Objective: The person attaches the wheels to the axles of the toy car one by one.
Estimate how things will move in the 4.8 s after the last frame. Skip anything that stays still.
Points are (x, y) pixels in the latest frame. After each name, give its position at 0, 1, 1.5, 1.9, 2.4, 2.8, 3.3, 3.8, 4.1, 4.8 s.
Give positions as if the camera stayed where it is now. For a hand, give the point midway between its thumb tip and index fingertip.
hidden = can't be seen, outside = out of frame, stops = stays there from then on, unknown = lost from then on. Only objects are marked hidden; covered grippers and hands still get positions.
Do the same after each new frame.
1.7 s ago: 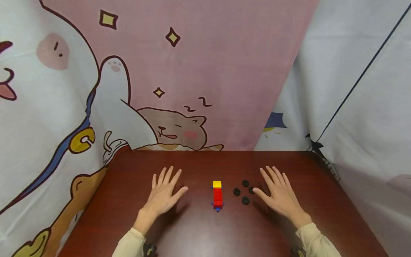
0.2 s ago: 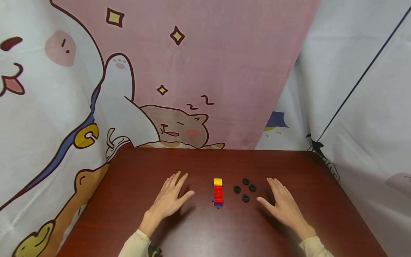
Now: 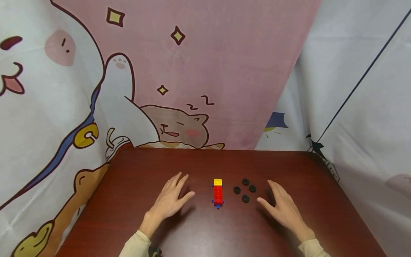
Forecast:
left hand: (195, 184) (201, 189) (210, 190) (219, 192) (222, 191) (225, 191) (222, 192) (223, 190) stops
right hand: (268, 190) (264, 196) (257, 200) (252, 200) (250, 199) (249, 199) (250, 199) (250, 197) (250, 196) (247, 193)

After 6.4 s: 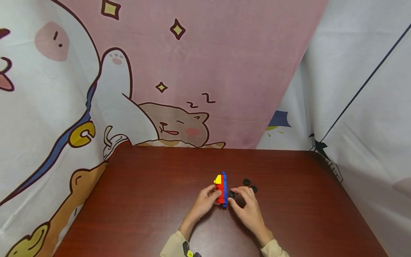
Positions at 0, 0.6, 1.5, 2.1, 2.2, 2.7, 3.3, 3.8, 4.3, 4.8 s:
left hand: (226, 191) (226, 191) (226, 190) (226, 190) (228, 190) (230, 194) (229, 196) (235, 192) stops

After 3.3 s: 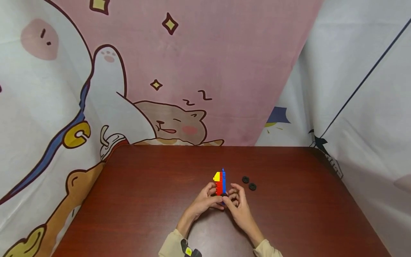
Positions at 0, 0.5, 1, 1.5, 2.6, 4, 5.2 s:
left hand: (227, 194) (234, 190) (234, 191) (234, 190) (234, 190) (233, 190) (227, 185)

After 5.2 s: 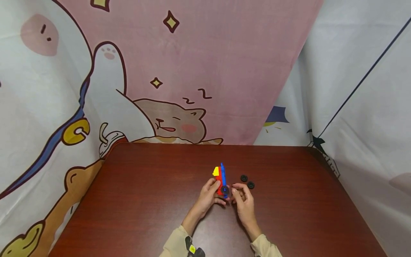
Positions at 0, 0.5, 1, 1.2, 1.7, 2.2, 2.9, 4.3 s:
right hand: (238, 188) (242, 188) (252, 185) (257, 184) (264, 182) (259, 184) (255, 185) (259, 181)

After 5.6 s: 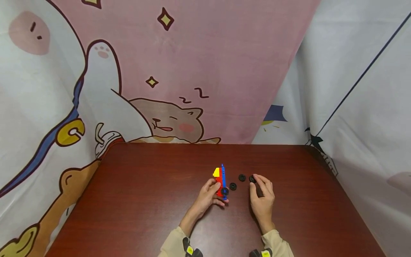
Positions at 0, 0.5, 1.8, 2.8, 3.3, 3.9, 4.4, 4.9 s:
black toy wheel: (252, 179) (248, 179) (244, 179) (240, 177) (237, 176) (233, 174) (233, 174) (230, 173)
right hand: (257, 180) (253, 180) (248, 180) (245, 178) (242, 177) (238, 175) (238, 175) (235, 176)

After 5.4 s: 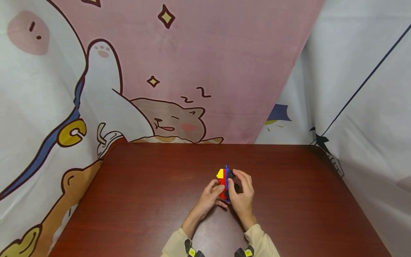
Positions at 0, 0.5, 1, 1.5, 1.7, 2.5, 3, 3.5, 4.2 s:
red, yellow and blue toy block car: (224, 183) (224, 184) (222, 186) (215, 192) stops
black toy wheel: (227, 193) (227, 194) (223, 198) (219, 203) stops
black toy wheel: (231, 174) (229, 174) (226, 176) (219, 181) (220, 181) hidden hidden hidden (220, 182)
left hand: (229, 185) (229, 186) (228, 185) (221, 182) stops
right hand: (235, 176) (234, 176) (230, 178) (223, 183) stops

